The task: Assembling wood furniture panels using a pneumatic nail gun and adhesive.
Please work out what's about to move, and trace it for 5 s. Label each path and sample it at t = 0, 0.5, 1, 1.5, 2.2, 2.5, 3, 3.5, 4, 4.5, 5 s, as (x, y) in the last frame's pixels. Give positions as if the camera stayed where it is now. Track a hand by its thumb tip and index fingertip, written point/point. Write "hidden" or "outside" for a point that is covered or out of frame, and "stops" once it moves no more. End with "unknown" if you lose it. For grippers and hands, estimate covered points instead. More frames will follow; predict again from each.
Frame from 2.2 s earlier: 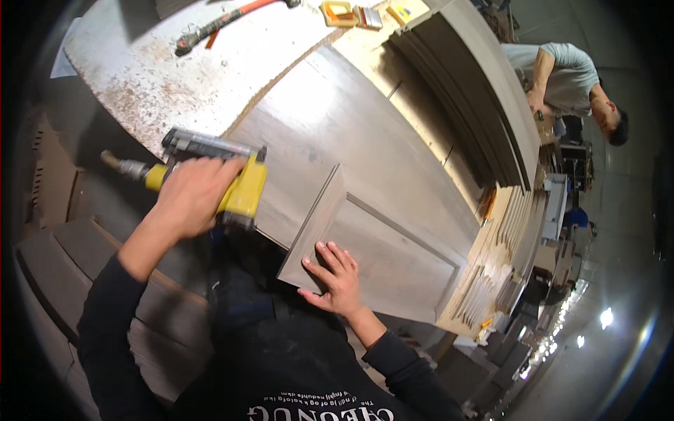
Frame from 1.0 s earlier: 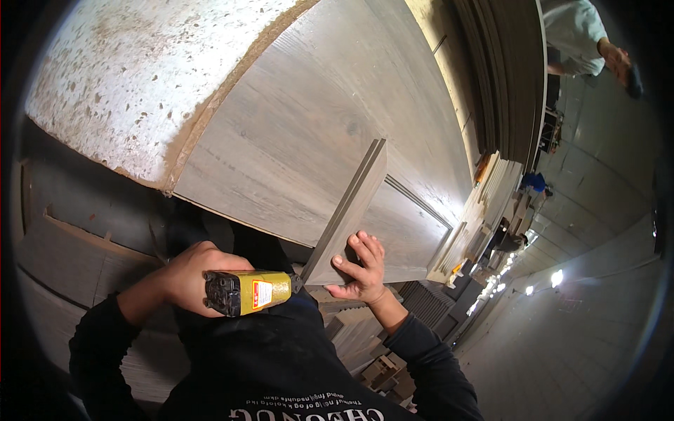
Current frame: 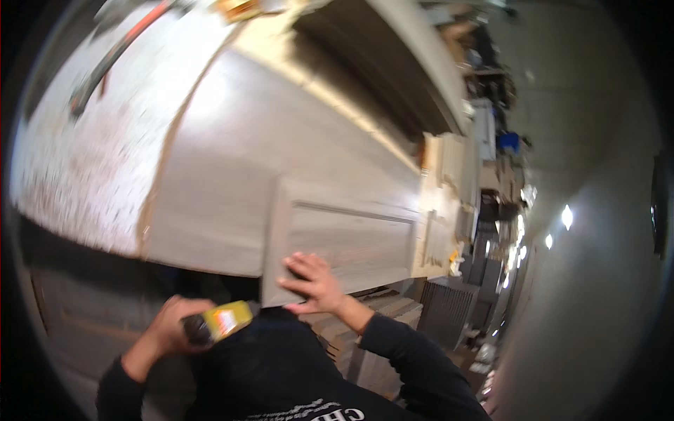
yellow pneumatic nail gun: (219, 321) (125, 163) (136, 168) stops
grey framed cabinet door panel: (342, 244) (328, 242) (330, 236) (325, 228) (332, 227) (328, 222) (328, 222) (326, 218) stops
left hand: (212, 342)/(212, 319) (114, 172)/(122, 132) (232, 237)/(210, 209) (299, 238)/(292, 209) (259, 296)/(238, 275) (257, 294)/(240, 279) (252, 292)/(241, 280) (250, 293)/(242, 283) (252, 298)/(243, 292) (257, 307)/(251, 305) (261, 307)/(253, 306)
right hand: (287, 305)/(279, 280) (375, 251)/(388, 240) (388, 253)/(388, 253) (347, 311)/(342, 312) (277, 311)/(284, 284) (273, 303)/(278, 278) (273, 305)/(279, 277) (274, 305)/(271, 271) (280, 311)/(281, 281) (283, 315)/(285, 290) (286, 313)/(283, 287)

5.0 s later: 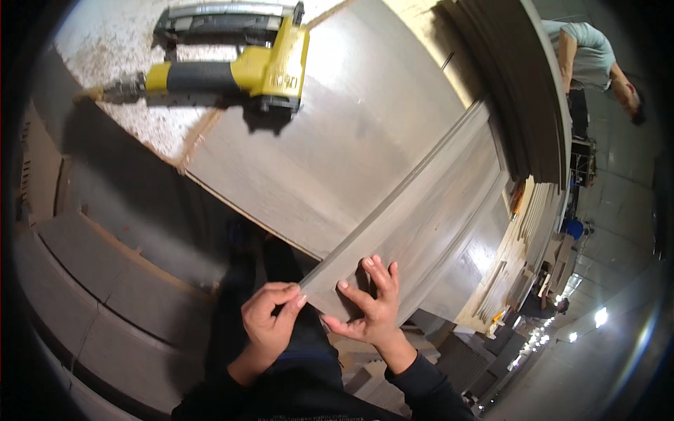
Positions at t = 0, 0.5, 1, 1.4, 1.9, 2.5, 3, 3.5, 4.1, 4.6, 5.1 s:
yellow pneumatic nail gun: (237, 63) (237, 63) (231, 195) (254, 293) (271, 286) (289, 308) (286, 307) (288, 306) (210, 203) (244, 77) (244, 77)
grey framed cabinet door panel: (421, 223) (440, 226) (440, 228) (440, 225) (441, 224) (444, 232) (441, 231) (441, 229) (429, 221) (415, 209) (428, 237)
left hand: (302, 296)/(294, 291) (266, 231)/(273, 197) (195, 217)/(218, 156) (245, 320)/(250, 292) (253, 313)/(257, 289) (269, 324)/(281, 297) (269, 327)/(283, 299) (269, 326)/(282, 298) (201, 228)/(219, 173) (311, 252)/(324, 221) (339, 275)/(339, 246)
right hand: (327, 315)/(341, 284) (351, 315)/(363, 284) (353, 315)/(362, 285) (350, 316)/(363, 285) (352, 318)/(364, 287) (361, 327)/(369, 299) (364, 329)/(369, 303) (362, 329)/(368, 302) (405, 320)/(421, 311) (395, 307)/(390, 299) (426, 338)/(428, 330)

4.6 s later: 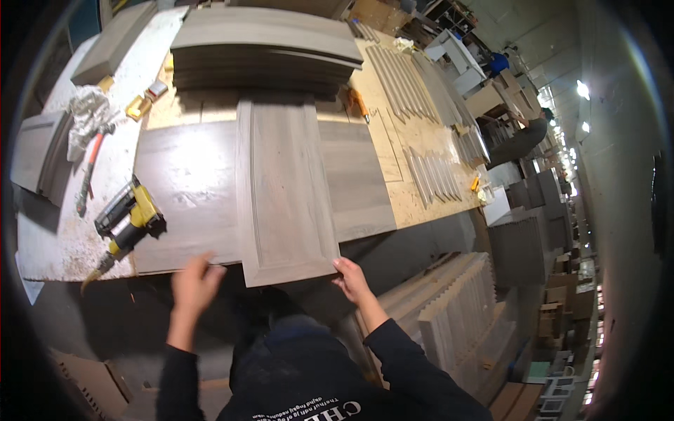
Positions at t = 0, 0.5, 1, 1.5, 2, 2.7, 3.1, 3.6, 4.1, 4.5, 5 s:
yellow pneumatic nail gun: (131, 219) (131, 219) (131, 219) (131, 219) (131, 219) (131, 219) (131, 219) (131, 219) (118, 221) (91, 205) (91, 205)
grey framed cabinet door panel: (284, 192) (306, 198) (275, 150) (270, 176) (282, 191) (284, 196) (286, 198) (278, 196) (280, 198) (283, 191) (282, 198)
left hand: (212, 270)/(204, 250) (242, 270)/(232, 256) (164, 85)/(173, 90) (112, 169)/(114, 165) (120, 180)/(117, 178) (115, 200)/(105, 186) (113, 192)/(113, 201) (130, 217)/(114, 205) (141, 238)/(118, 214) (143, 183)/(147, 177) (160, 194)/(150, 161)
right hand: (334, 261)/(329, 258) (390, 259)/(389, 252) (398, 175)/(401, 161) (394, 143)/(398, 133) (403, 153)/(405, 143) (405, 153)/(405, 143) (400, 156)/(406, 148) (413, 162)/(414, 150) (420, 159)/(418, 149) (420, 164)/(418, 154) (418, 159)/(425, 143)

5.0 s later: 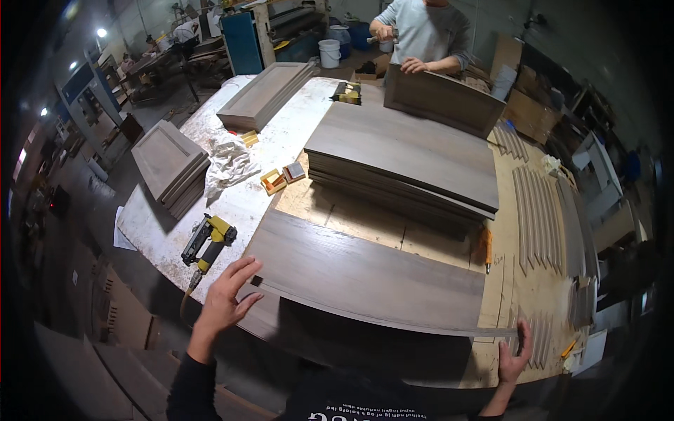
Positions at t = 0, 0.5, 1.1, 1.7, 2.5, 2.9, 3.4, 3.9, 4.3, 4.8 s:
grey framed cabinet door panel: (374, 324) (368, 326) (360, 324) (361, 322) (359, 323) (365, 327) (357, 324) (360, 318) (362, 313) (355, 317)
left hand: (259, 294)/(258, 267) (242, 297)/(243, 290) (248, 322)/(244, 308) (241, 312)/(240, 305) (238, 307)/(235, 303) (237, 306)/(233, 304) (238, 311)/(234, 308) (248, 311)/(243, 318) (245, 299)/(241, 303) (244, 302)/(241, 306)
right hand: (509, 339)/(525, 322) (472, 356)/(479, 349) (431, 374)/(447, 365) (431, 371)/(442, 364) (429, 368)/(436, 362) (433, 370)/(437, 369) (433, 372)/(438, 370) (441, 370)/(442, 373) (433, 353)/(437, 354) (431, 355)/(433, 356)

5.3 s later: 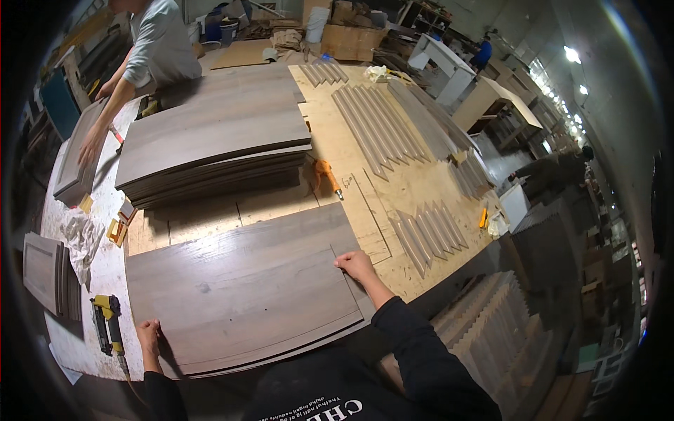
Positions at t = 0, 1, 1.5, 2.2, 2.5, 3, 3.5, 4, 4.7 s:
yellow pneumatic nail gun: (107, 322) (107, 322) (107, 322) (107, 322) (107, 322) (107, 322) (104, 322) (165, 393) (170, 388)
grey framed cabinet door panel: (256, 314) (243, 315) (243, 315) (239, 320) (235, 320) (225, 317) (231, 318) (235, 321) (236, 316)
left hand: (156, 320)/(157, 323) (263, 364)/(253, 342) (273, 363)/(259, 342) (229, 361)/(221, 365) (228, 361)/(221, 365) (173, 370)/(163, 367) (114, 337)/(103, 323) (171, 408)/(166, 386) (173, 400)/(166, 388)
right hand: (335, 263)/(339, 261) (235, 280)/(237, 271) (234, 280)/(235, 272) (206, 275)/(208, 273) (205, 276)/(207, 275) (204, 286)/(200, 274) (204, 312)/(201, 287) (197, 321)/(193, 297) (195, 321)/(192, 299)

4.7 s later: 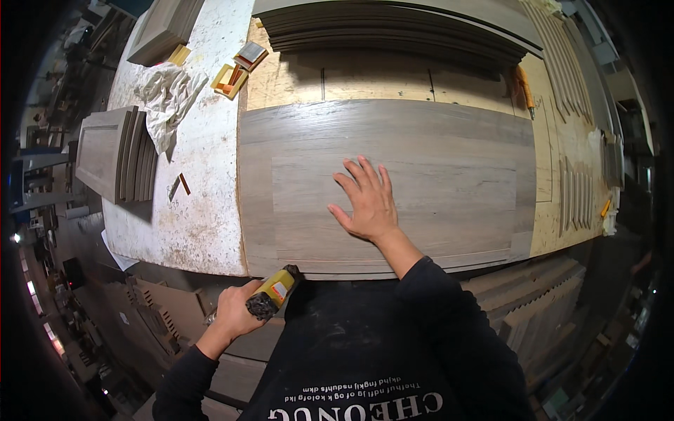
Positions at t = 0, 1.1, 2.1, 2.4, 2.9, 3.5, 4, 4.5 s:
yellow pneumatic nail gun: (272, 294) (258, 279) (255, 275) (251, 250) (249, 233) (243, 188) stops
left hand: (269, 309)/(263, 291) (259, 293)/(250, 282) (254, 289)/(248, 274) (251, 266)/(244, 252) (250, 251)/(241, 236) (245, 206)/(239, 195) stops

